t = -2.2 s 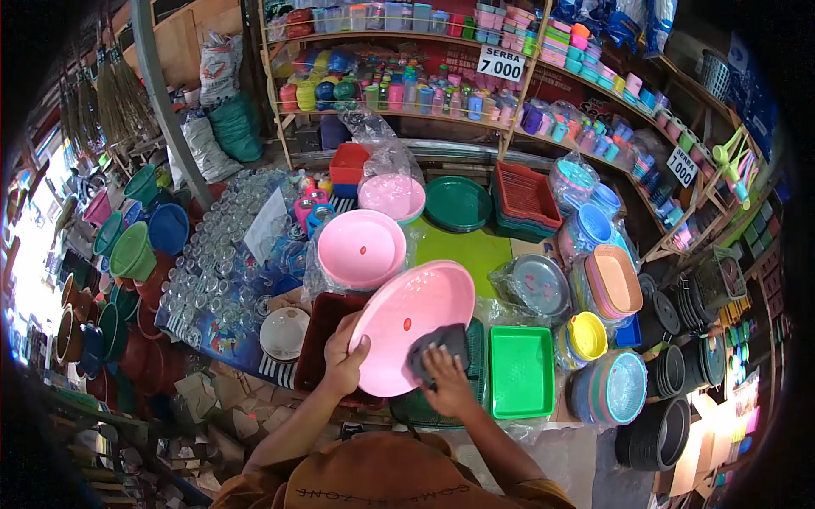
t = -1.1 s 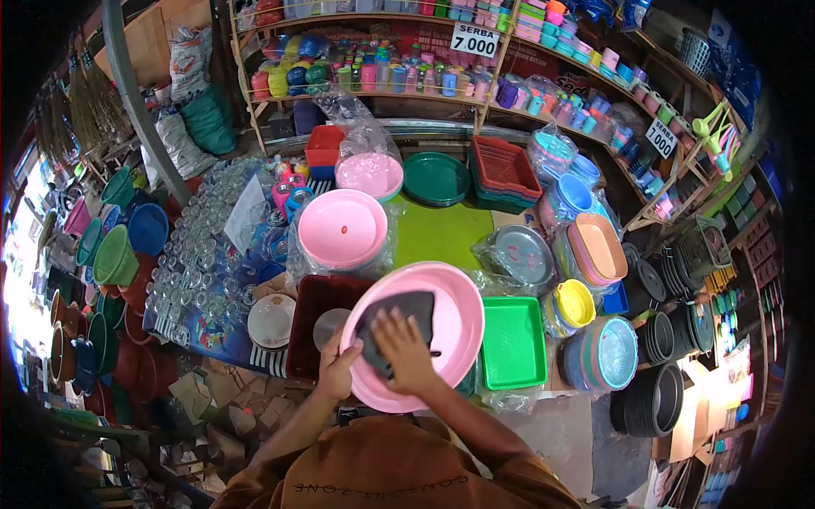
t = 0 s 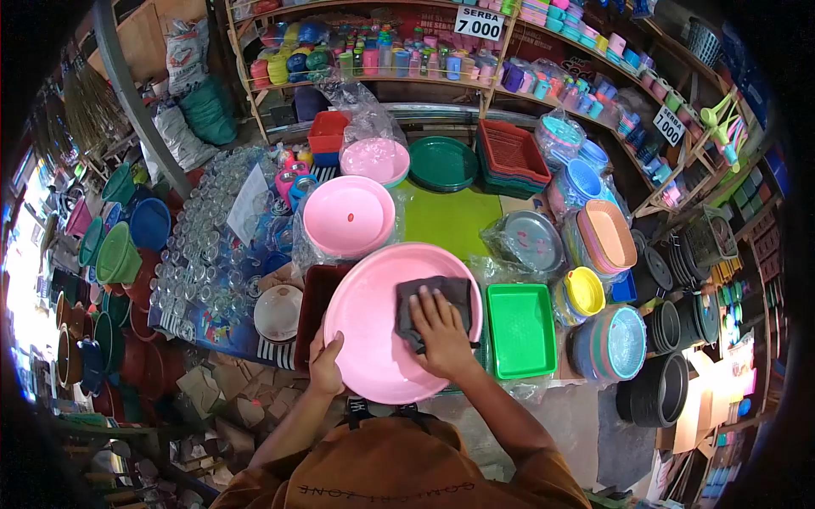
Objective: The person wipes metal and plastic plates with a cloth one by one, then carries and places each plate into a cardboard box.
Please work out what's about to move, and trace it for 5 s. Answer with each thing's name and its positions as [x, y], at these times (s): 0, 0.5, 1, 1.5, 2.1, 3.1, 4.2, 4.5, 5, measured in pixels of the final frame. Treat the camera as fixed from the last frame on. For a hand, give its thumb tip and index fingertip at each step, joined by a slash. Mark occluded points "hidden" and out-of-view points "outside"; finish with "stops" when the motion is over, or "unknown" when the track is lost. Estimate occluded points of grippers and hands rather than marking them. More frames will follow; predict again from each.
round pink plastic plate: [402, 323] [409, 334] [376, 301] [414, 326] [393, 314] [378, 283] [358, 257] [381, 262] [377, 257]
dark gray cloth: [433, 309] [439, 300] [388, 350] [432, 299] [413, 318] [391, 337] [390, 309] [371, 329] [372, 324]
left hand: [342, 335]/[344, 310] [354, 349]/[358, 326] [318, 314]/[323, 292] [355, 336]/[359, 314] [328, 333]/[333, 308] [328, 300]/[331, 280] [317, 276]/[324, 270] [358, 292]/[339, 272] [337, 284]/[332, 269]
right hand: [414, 347]/[418, 299] [400, 315]/[425, 281] [378, 394]/[366, 357] [393, 325]/[411, 278] [374, 339]/[397, 301] [367, 356]/[384, 323] [387, 327]/[379, 310] [373, 341]/[370, 316] [370, 345]/[370, 314]

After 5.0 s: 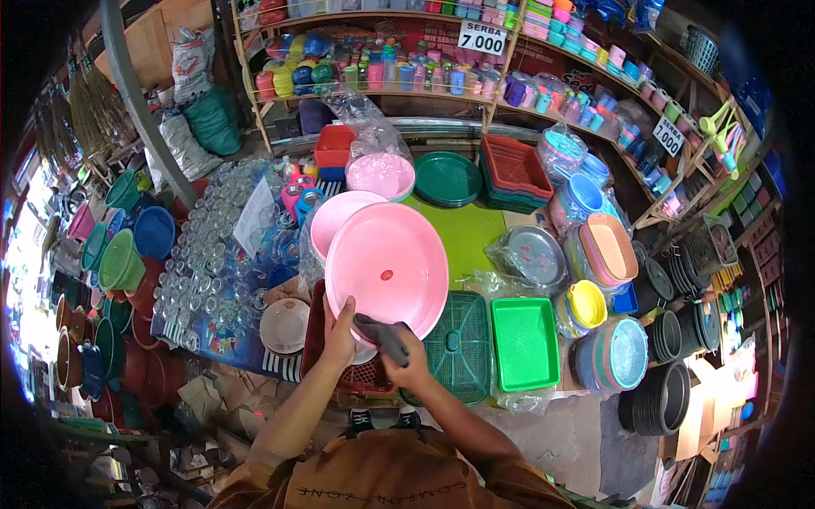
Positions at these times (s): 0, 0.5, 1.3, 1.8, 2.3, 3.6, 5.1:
round pink plastic plate: [387, 274] [367, 284] [376, 297] [374, 277] [400, 266] [350, 278] [375, 277]
dark gray cloth: [382, 338] [421, 320] [446, 294] [441, 284] [393, 309] [401, 330] [415, 331]
left hand: [349, 299]/[342, 285] [307, 279]/[313, 272] [345, 324]/[327, 284] [374, 340]/[378, 330] [363, 308]/[370, 310] [282, 297]/[305, 283] [299, 293]/[326, 282]
right hand: [380, 359]/[380, 330] [421, 344]/[407, 323] [443, 320]/[434, 312] [442, 307]/[429, 293] [390, 332]/[377, 302] [418, 303]/[409, 304] [408, 359]/[392, 334]

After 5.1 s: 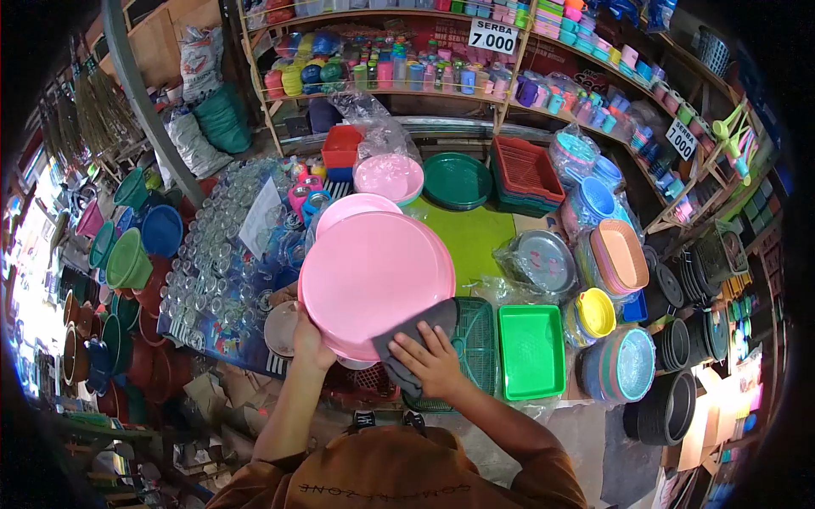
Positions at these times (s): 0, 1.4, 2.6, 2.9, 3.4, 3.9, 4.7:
round pink plastic plate: [377, 285] [380, 315] [362, 305] [385, 319] [404, 318] [415, 339] [494, 428]
dark gray cloth: [415, 342] [408, 338] [432, 341] [424, 379] [438, 391] [446, 405] [446, 483]
left hand: [300, 301]/[328, 289] [313, 328]/[332, 317] [378, 363]/[367, 358] [390, 384]/[390, 376] [326, 336]/[328, 326] [355, 349]/[354, 340] [454, 406]/[458, 382]
right hand: [408, 370]/[391, 345] [383, 362]/[391, 320] [463, 327]/[450, 327] [434, 335]/[433, 332] [461, 357]/[453, 350] [461, 375]/[462, 365] [485, 482]/[493, 478]

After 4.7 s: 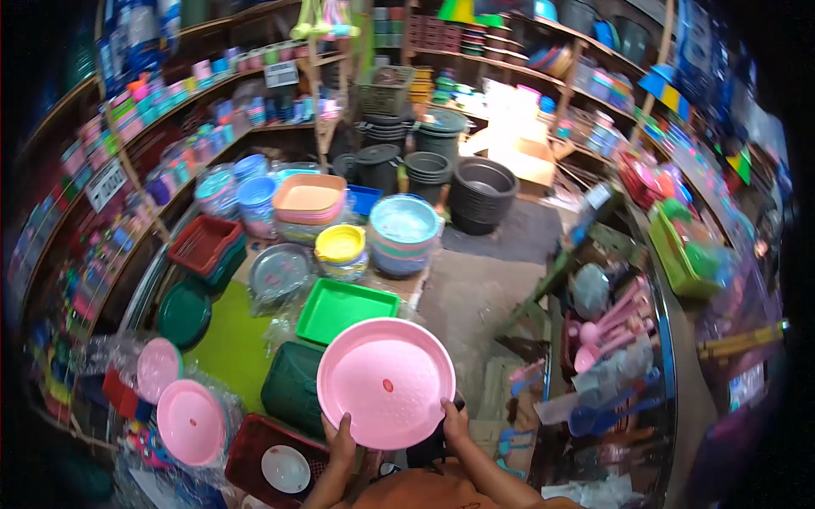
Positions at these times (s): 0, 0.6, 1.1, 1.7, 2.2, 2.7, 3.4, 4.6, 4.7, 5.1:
round pink plastic plate: [386, 383] [461, 290] [478, 229] [492, 199] [526, 188] [553, 186] [566, 168] [534, 137] [533, 135] [523, 139]
dark gray cloth: [436, 435] [499, 339] [508, 271] [521, 225] [550, 214] [570, 209] [574, 187] [553, 146] [551, 143] [540, 148]
left hand: [347, 415]/[329, 403] [424, 322]/[411, 299] [449, 246]/[443, 237] [465, 210]/[460, 203] [501, 186]/[502, 182] [533, 181]/[532, 180] [551, 162]/[549, 162] [527, 136]/[524, 136] [527, 132]/[523, 133] [517, 134]/[512, 134]
right hand: [443, 401]/[446, 390] [507, 313]/[511, 306] [514, 250]/[517, 248] [521, 214]/[526, 214] [545, 206]/[551, 210] [569, 203]/[573, 208] [580, 181]/[583, 186] [549, 143]/[550, 146] [548, 140]/[548, 143] [537, 146]/[537, 149]

